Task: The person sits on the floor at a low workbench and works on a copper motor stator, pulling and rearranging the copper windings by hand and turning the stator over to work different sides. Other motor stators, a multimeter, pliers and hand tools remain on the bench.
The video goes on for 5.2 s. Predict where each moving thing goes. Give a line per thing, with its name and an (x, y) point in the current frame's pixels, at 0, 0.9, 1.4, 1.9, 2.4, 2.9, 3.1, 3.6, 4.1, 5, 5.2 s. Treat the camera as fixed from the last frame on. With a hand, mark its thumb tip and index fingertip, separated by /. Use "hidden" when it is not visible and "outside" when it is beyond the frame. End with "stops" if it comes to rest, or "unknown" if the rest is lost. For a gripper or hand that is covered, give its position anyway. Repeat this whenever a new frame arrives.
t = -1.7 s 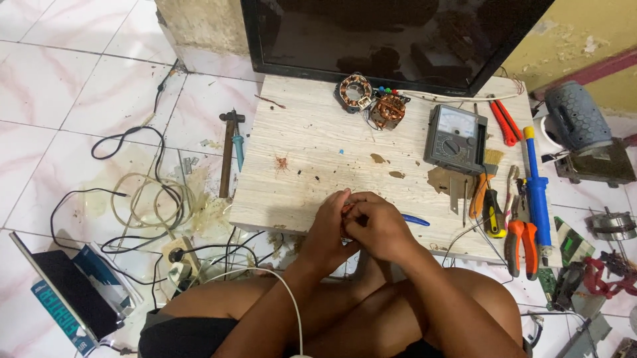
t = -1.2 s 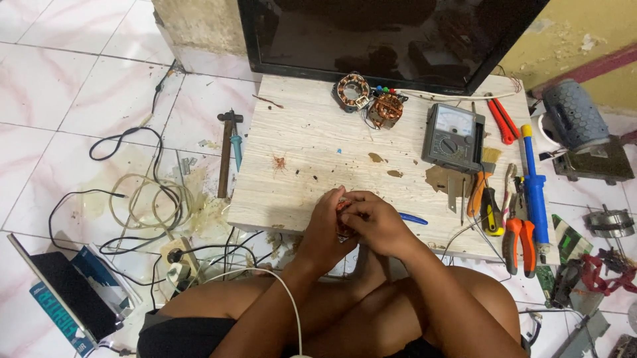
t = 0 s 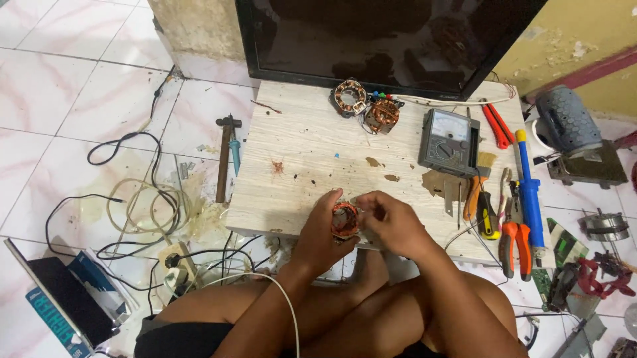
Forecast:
motor stator with reddish copper windings: (344, 221) (345, 207) (337, 228) (322, 211) (328, 215) (333, 222) (330, 220) (334, 220) (331, 221) (332, 224) (323, 215)
left hand: (356, 238)/(340, 189) (344, 228)/(327, 189) (297, 194)/(341, 196) (299, 201)/(322, 188) (304, 204)/(325, 189) (320, 211)/(333, 200) (316, 211)/(330, 198) (314, 211)/(331, 195) (317, 214)/(331, 200) (317, 213)/(333, 200) (299, 206)/(317, 188)
right hand: (365, 220)/(361, 205) (337, 236)/(354, 182) (348, 259)/(333, 201) (337, 237)/(333, 223) (340, 236)/(335, 226) (340, 235)/(342, 235) (340, 234)/(342, 227) (341, 232)/(349, 217) (341, 230)/(343, 222) (344, 229)/(343, 225) (355, 227)/(350, 211)

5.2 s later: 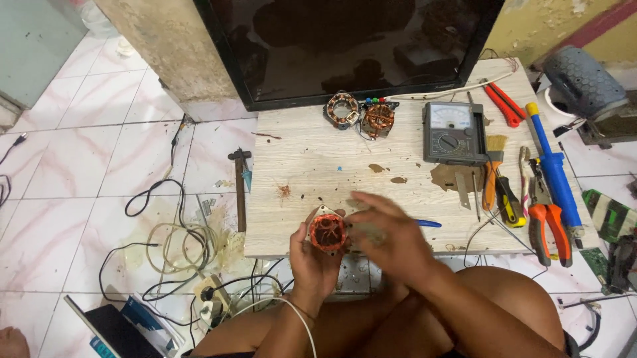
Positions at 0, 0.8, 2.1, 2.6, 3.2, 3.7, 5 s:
left hand: (301, 225)/(320, 204) (317, 234)/(325, 207) (323, 235)/(333, 211) stops
right hand: (355, 239)/(348, 223) (338, 246)/(331, 238) (341, 245)/(336, 242) (338, 248)/(341, 246) (341, 249)/(337, 240) stops

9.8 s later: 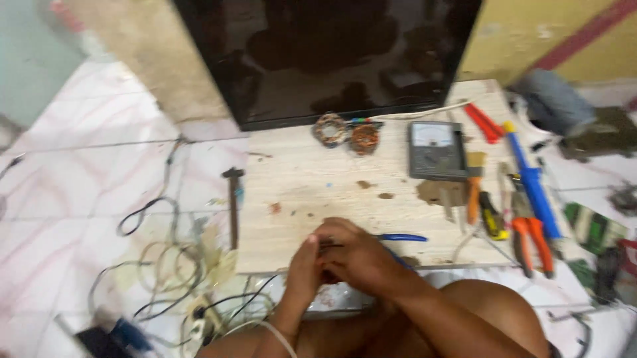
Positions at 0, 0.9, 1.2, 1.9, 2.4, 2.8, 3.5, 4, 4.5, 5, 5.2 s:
motor stator with reddish copper windings: (326, 259) (325, 251) (323, 251) (311, 243) (313, 244) (317, 246) (319, 249) (314, 249) (316, 246) (308, 246) (309, 248)
left hand: (310, 241)/(328, 242) (310, 241)/(327, 229) (306, 239)/(325, 231) (291, 244)/(303, 219) (298, 248)/(304, 221) (298, 251)/(303, 225) (302, 253)/(309, 227) (293, 245)/(308, 222) (299, 249)/(309, 222) (297, 261)/(291, 230) (298, 262)/(292, 231)
right hand: (322, 266)/(316, 258) (331, 254)/(327, 249) (328, 254)/(327, 249) (324, 261)/(320, 241) (324, 261)/(320, 243) (322, 262)/(323, 253) (327, 254)/(328, 253) (331, 261)/(325, 246) (333, 257)/(331, 246) (315, 279)/(320, 247) (314, 278)/(319, 257)

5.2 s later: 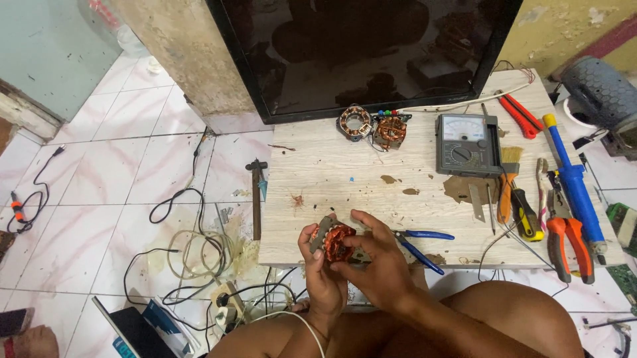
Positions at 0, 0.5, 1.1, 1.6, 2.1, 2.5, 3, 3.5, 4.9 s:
left hand: (321, 253)/(316, 223) (320, 253)/(314, 225) (323, 253)/(317, 225) (325, 255)/(317, 226) (327, 253)/(321, 224) (331, 256)/(324, 226) (327, 255)/(320, 225) (319, 250)/(314, 223) (315, 239)/(330, 220)
right hand: (336, 270)/(342, 250) (333, 272)/(340, 246) (335, 269)/(340, 246) (336, 269)/(341, 244) (349, 251)/(344, 246) (351, 251)/(350, 248) (349, 252)/(347, 244) (354, 254)/(349, 243) (358, 255)/(355, 240)

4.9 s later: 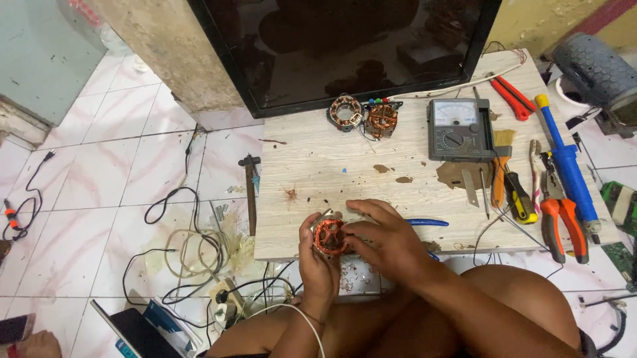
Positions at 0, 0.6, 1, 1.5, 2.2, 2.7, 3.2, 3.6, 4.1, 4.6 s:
motor stator with reddish copper windings: (329, 235) (338, 240) (342, 245) (342, 252) (340, 248) (345, 253) (337, 247) (341, 249) (337, 246) (331, 233)
left hand: (306, 232)/(320, 212) (321, 231)/(338, 217) (327, 229)/(345, 224) (328, 229)/(347, 230) (324, 235)/(342, 235) (332, 234)/(350, 238) (324, 227)/(344, 232) (329, 222)/(349, 234) (311, 225)/(334, 219) (303, 228)/(318, 210)
right hand: (348, 245)/(344, 230) (343, 249)/(341, 244) (344, 251)/(347, 250) (340, 253)/(337, 251) (341, 260)/(337, 250) (345, 260)/(347, 262) (337, 250)/(334, 244) (335, 246)/(332, 243) (351, 240)/(348, 235) (346, 255)/(347, 208)

